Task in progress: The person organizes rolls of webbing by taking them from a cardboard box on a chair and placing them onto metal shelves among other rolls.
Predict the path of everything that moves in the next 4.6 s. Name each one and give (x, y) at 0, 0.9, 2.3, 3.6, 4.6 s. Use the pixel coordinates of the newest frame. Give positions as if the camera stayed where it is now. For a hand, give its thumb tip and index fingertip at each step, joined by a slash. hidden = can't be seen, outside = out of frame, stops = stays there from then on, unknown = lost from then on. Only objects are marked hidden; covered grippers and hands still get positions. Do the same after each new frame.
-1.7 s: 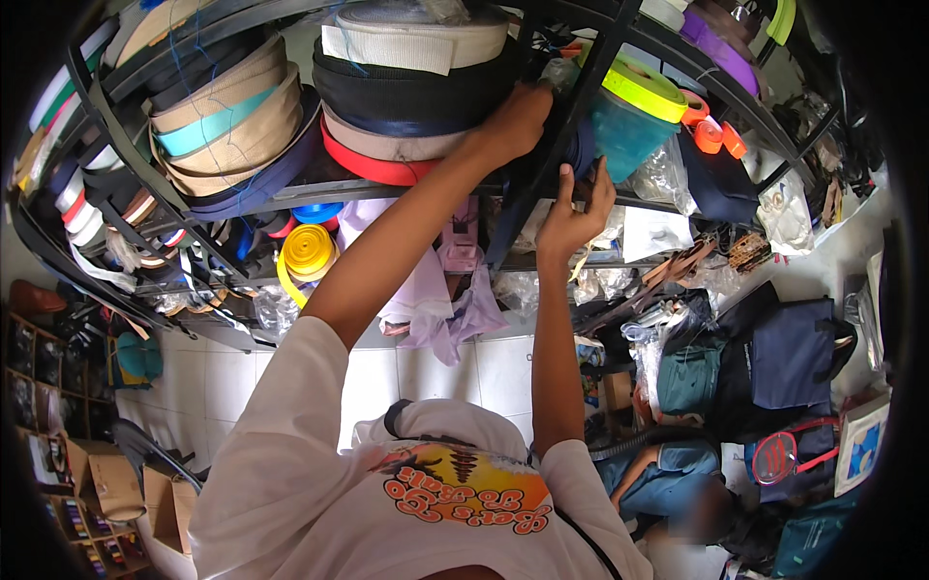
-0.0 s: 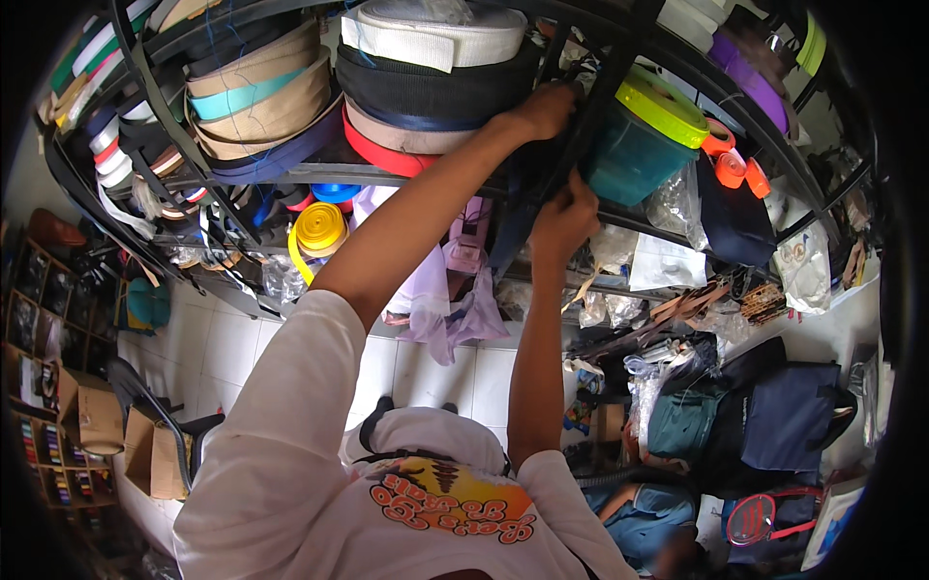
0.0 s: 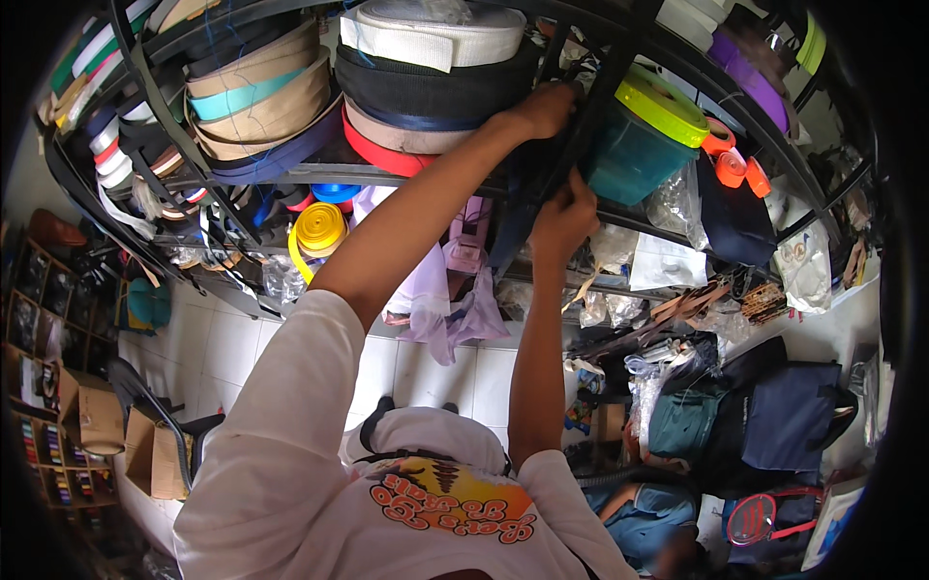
left hand: (570, 110)/(582, 103) (563, 120)/(569, 111) (127, 455)/(126, 447) (119, 564)/(118, 560) (68, 479)/(70, 475)
right hand: (565, 195)/(574, 166) (563, 175)/(553, 155) (136, 454)/(138, 447) (114, 548)/(116, 545) (76, 476)/(78, 474)

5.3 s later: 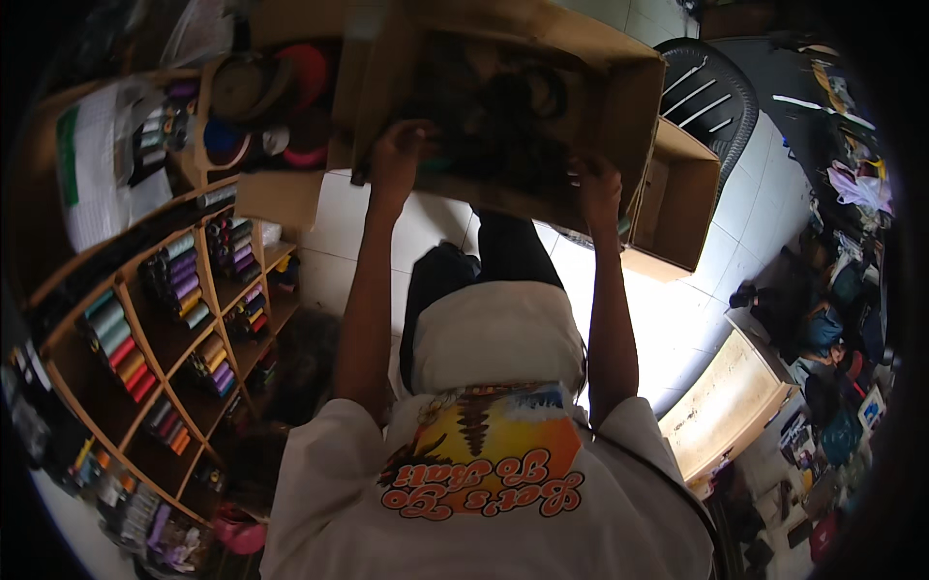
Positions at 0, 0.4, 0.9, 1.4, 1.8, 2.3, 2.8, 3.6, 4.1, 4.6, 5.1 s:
dark green webbing roll: (507, 101) (507, 101) (513, 107) (509, 102) (514, 74) (653, 120) (758, 390) (693, 508) (735, 505) (747, 490) (805, 445)
left hand: (425, 134)/(432, 130) (488, 102)/(486, 93) (495, 107)/(491, 93) (498, 93)/(487, 84) (504, 65)/(498, 53) (653, 111)/(637, 73) (778, 398)/(780, 333) (709, 525)/(719, 500) (746, 509)/(750, 488) (759, 495)/(761, 484) (813, 447)/(818, 432)
right hand: (573, 163)/(573, 156) (530, 119)/(541, 118) (503, 114)/(528, 100) (521, 110)/(537, 105) (530, 73)/(545, 64) (665, 140)/(676, 129) (775, 414)/(783, 391) (705, 524)/(712, 508) (729, 522)/(734, 511) (753, 499)/(757, 490) (804, 454)/(803, 450)

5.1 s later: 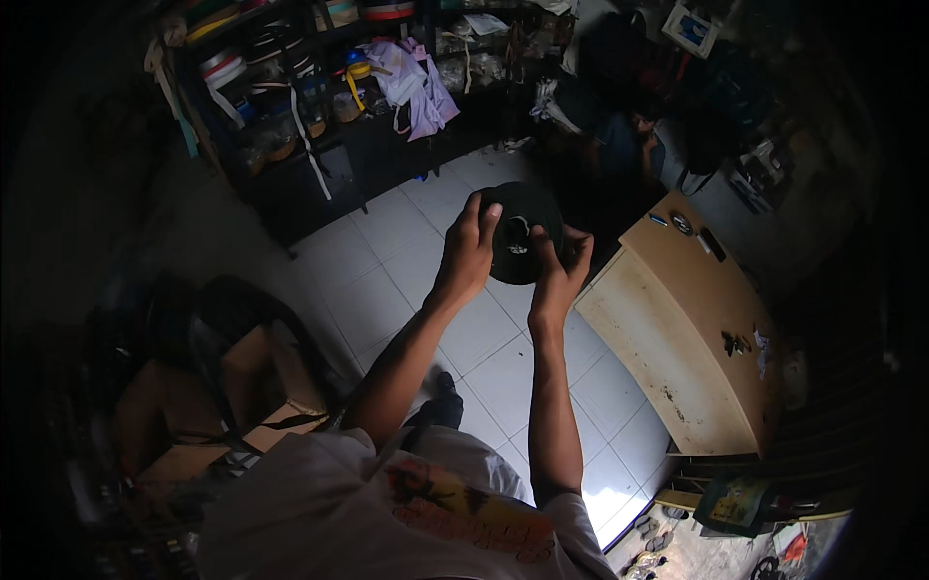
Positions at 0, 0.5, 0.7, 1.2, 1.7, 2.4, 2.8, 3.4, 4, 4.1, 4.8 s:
dark green webbing roll: (518, 232) (527, 120) (508, 110) (512, 57) (501, 41) (494, 10) outside outside outside outside outside
left hand: (500, 206)/(492, 197) (505, 110)/(494, 102) (494, 94)/(491, 90) (502, 54)/(488, 48) (494, 32)/(488, 29) (488, 2)/outside outside outside outside stops
right hand: (545, 227)/(558, 227) (551, 112)/(552, 115) (528, 101)/(532, 103) (524, 54)/(531, 56) (503, 30)/(500, 29) (499, 1)/(500, 0) outside outside outside outside outside

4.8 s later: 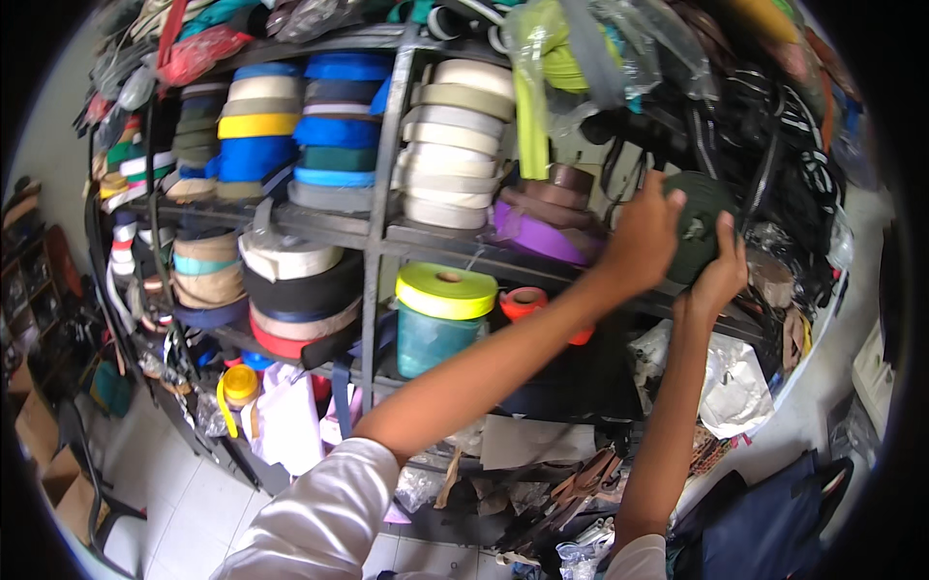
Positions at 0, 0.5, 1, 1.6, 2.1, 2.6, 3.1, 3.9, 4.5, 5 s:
dark green webbing roll: (694, 228) (666, 253) (674, 242) (646, 229) (635, 208) (649, 261) (607, 331) (606, 276) (618, 251) (631, 218)
left hand: (673, 193)/(654, 182) (681, 190)/(667, 193) (671, 197)/(657, 178) (638, 169)/(626, 162) (637, 131)/(616, 162) (646, 214)/(626, 228) (607, 272)/(595, 262) (591, 239)/(588, 239) (606, 193)/(600, 196) (613, 155)/(606, 180)
right hand: (719, 213)/(713, 208) (720, 209)/(705, 201) (695, 199)/(689, 188) (671, 172)/(662, 171) (675, 165)/(667, 157) (681, 221)/(668, 225) (645, 296)/(644, 292) (642, 286)/(654, 282) (645, 217)/(647, 214) (651, 178)/(642, 186)

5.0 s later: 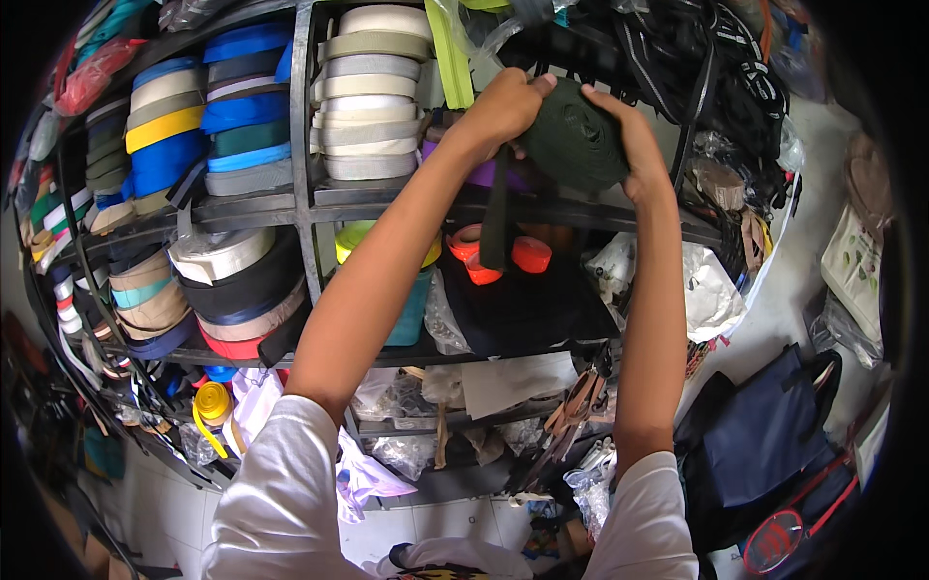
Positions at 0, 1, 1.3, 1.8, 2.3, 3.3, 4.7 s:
dark green webbing roll: (576, 135) (526, 65) (490, 69) (493, 79) (491, 79) hidden hidden
left hand: (548, 73)/(543, 100) (512, 47)/(494, 49) (487, 55)/(485, 64) (483, 72)/(463, 83) (467, 80)/(444, 98) (165, 468)/(165, 447) unknown
right hand: (593, 91)/(583, 101) (543, 43)/(537, 42) (511, 66)/(511, 51) (505, 84)/(499, 75) (537, 64)/(522, 66) (181, 442)/(174, 429) unknown

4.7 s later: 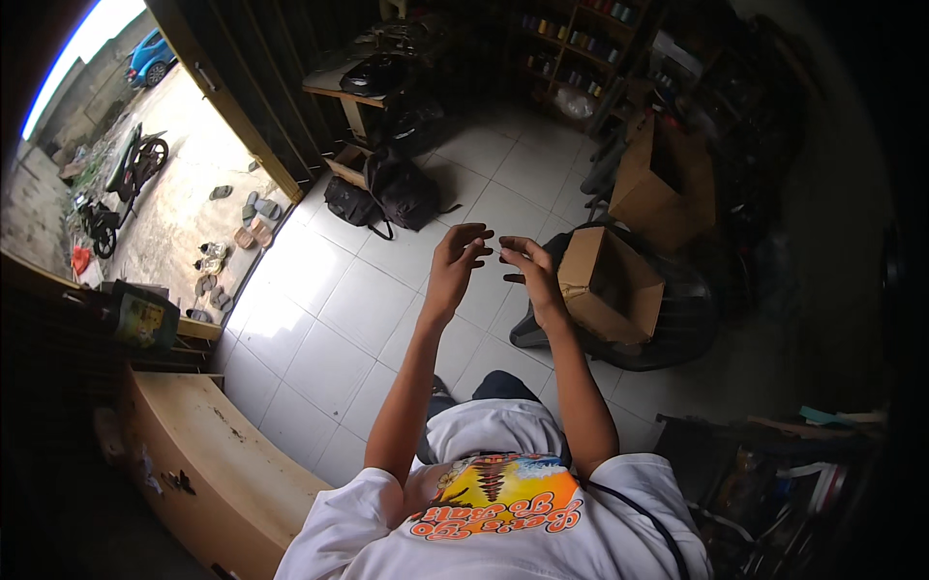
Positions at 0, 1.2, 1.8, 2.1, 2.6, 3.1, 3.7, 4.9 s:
large dark gray webbing roll: hidden hidden hidden hidden (647, 166) (647, 166) (647, 166) (653, 212)
small black webbing roll: hidden hidden hidden hidden (632, 220) (631, 218) (643, 239) hidden
left hand: (480, 238)/(484, 226) (619, 84)/(621, 91) (671, 136)/(672, 140) (670, 169)/(667, 173) (645, 208)/(643, 210) (633, 208)/(634, 210) (646, 204)/(647, 212) (664, 196)/(661, 206)
right hand: (505, 251)/(501, 242) (640, 121)/(647, 130) (670, 168)/(671, 179) (662, 198)/(659, 207) (632, 212)/(630, 224) (636, 205)/(635, 222) (650, 228)/(646, 240) (666, 217)/(659, 228)

